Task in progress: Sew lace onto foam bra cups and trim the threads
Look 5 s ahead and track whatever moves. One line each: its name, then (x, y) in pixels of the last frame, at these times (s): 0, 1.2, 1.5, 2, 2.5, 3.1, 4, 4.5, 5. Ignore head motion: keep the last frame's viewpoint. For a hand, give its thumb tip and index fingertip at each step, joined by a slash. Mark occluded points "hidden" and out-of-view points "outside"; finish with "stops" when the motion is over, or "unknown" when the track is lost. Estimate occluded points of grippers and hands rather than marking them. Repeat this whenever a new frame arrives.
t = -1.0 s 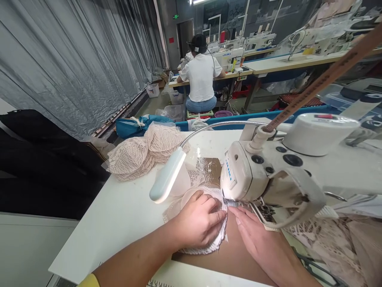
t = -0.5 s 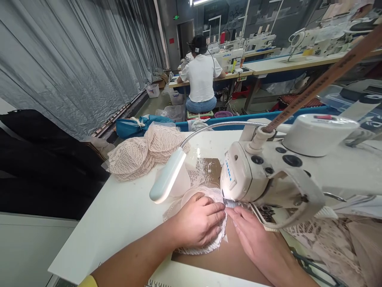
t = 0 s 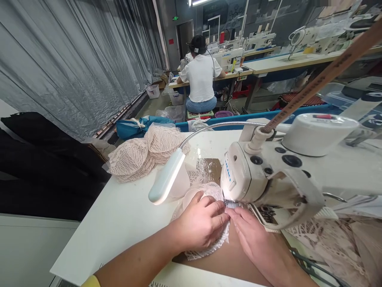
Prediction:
pink lace-covered foam bra cup: (202, 220) (202, 205) (202, 205) (203, 203) (203, 200) (204, 197) (204, 199) (204, 198) (204, 195)
left hand: (225, 227)/(230, 215) (213, 215)/(222, 206) (216, 220)/(227, 215) (220, 225)/(228, 212) (226, 236)/(225, 212) (214, 214)/(208, 222) (217, 236)/(223, 231) (217, 238)/(222, 233) (220, 222)/(225, 212)
right hand: (242, 217)/(228, 209) (243, 223)/(229, 210) (245, 224)/(226, 212) (245, 221)/(228, 208) (245, 225)/(231, 213) (243, 235)/(225, 230) (244, 242)/(224, 240) (244, 238)/(223, 231) (246, 239)/(226, 236)

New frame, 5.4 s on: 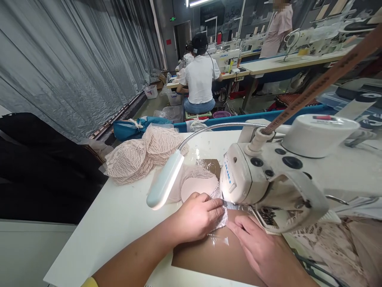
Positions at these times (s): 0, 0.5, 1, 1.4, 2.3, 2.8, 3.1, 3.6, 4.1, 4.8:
pink lace-covered foam bra cup: (202, 193) (199, 187) (199, 188) (197, 210) (193, 207) (193, 209) (199, 214) (199, 214) (199, 212) (195, 205)
left hand: (220, 220)/(224, 211) (218, 213)/(223, 208) (216, 216)/(215, 204) (222, 247)/(217, 228) (214, 213)/(201, 220) (213, 227)/(211, 229) (220, 239)/(218, 232) (225, 243)/(228, 221) (223, 236)/(227, 217) (216, 226)/(225, 217)
right hand: (248, 231)/(227, 223) (248, 222)/(227, 210) (245, 222)/(229, 211) (245, 222)/(232, 210) (226, 230)/(221, 216) (231, 241)/(223, 238) (251, 280)/(233, 262) (247, 265)/(232, 251) (244, 257)/(230, 244) (244, 250)/(227, 233)

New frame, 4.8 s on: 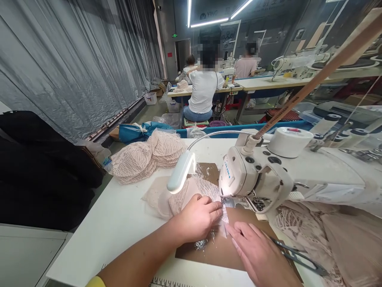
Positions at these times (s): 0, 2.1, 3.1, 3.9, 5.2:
pink lace-covered foam bra cup: (197, 203) (213, 253) (210, 262) (210, 267) (217, 261)
black thread snips: (292, 254) (279, 238) (232, 230) (229, 233) (240, 238)
left hand: (216, 221)/(223, 213) (210, 228)/(208, 196) (220, 231)/(219, 232) (219, 237)/(212, 240) unknown
right hand: (240, 240)/(226, 227) (289, 251)/(270, 228) (226, 230)/(216, 220) (222, 233)/(212, 227) (229, 238)/(232, 245)

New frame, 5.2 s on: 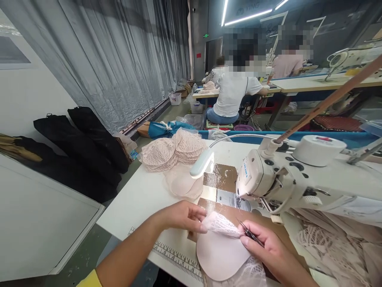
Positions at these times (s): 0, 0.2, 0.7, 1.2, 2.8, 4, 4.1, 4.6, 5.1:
pink lace-covered foam bra cup: (226, 250) (223, 253) (225, 253) (226, 259) (241, 257) (247, 259) (246, 258) (245, 255) (246, 259)
pink lace-covered foam bra cup: (183, 182) (183, 182) (183, 182) (183, 182) (193, 214) (201, 240) (201, 239) (203, 238) (198, 236)
black thread snips: (251, 234) (249, 237) (245, 232) (240, 234) (252, 255) (236, 216) (234, 218) (233, 215) (227, 215)
right hand: (240, 233)/(243, 241) (239, 238)/(244, 247) (238, 233)/(231, 223) (234, 228)/(225, 229) (249, 256)/(251, 264) (237, 216)/(228, 211) (232, 221)/(226, 215) (231, 215)/(226, 213) (225, 218)/(224, 232)

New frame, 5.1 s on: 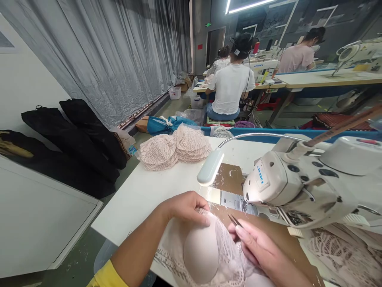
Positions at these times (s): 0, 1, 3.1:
pink lace-covered foam bra cup: (204, 250) (211, 249) (152, 237)
black thread snips: (235, 222) (244, 232) hidden
left hand: (210, 226)/(206, 221) (229, 227)/(227, 224) (166, 214)/(166, 214)
right hand: (233, 227)/(231, 240) (239, 232)/(232, 229) unknown

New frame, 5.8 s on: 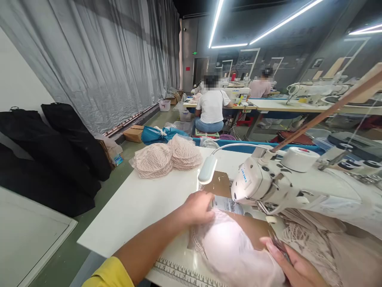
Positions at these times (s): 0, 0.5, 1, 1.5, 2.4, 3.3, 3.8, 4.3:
pink lace-covered foam bra cup: (220, 242) (222, 244) (223, 249) (225, 246) (226, 242) (225, 242) (226, 236) (225, 236)
black thread snips: hidden hidden (245, 256) (245, 252) (247, 239) (244, 242) (247, 231) (241, 236)
left hand: (218, 218)/(217, 211) (216, 247)/(227, 240) (228, 226)/(231, 216) (233, 235)/(233, 221) (232, 242)/(233, 222) (232, 242)/(234, 223) (233, 236)/(236, 217) (235, 234)/(238, 215)

